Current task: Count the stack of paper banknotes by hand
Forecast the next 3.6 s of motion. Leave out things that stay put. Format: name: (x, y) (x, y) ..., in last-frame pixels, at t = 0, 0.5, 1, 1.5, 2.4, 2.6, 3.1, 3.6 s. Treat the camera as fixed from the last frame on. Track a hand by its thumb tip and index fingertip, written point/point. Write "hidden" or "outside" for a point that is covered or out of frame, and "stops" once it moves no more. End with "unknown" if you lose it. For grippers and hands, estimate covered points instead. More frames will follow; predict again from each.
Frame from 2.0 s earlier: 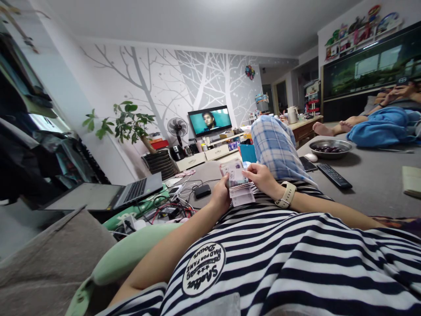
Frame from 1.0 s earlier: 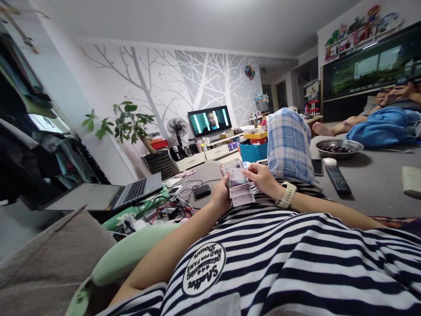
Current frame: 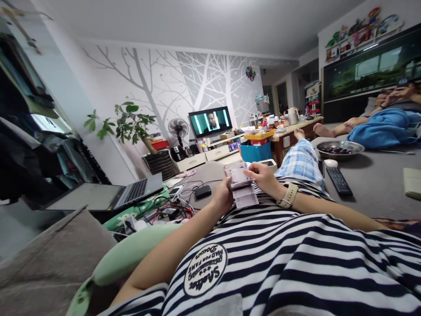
right hand: (243, 171)/(251, 176) (239, 168)/(247, 173) (243, 163)/(248, 171) (240, 168)/(243, 171) (245, 169)/(248, 172) (245, 169)/(249, 174) stops

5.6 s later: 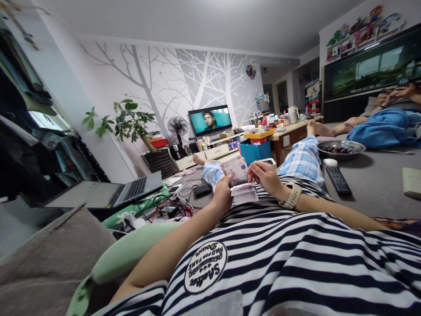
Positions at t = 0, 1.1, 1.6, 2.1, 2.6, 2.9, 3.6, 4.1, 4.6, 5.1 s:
right hand: (250, 163)/(249, 176) (246, 169)/(251, 174) (248, 169)/(249, 175) (249, 168)/(250, 180) (244, 172)/(253, 176) (245, 171)/(253, 176) (245, 171)/(252, 175) (245, 169)/(252, 174) (245, 170)/(250, 173) (248, 167)/(249, 174)

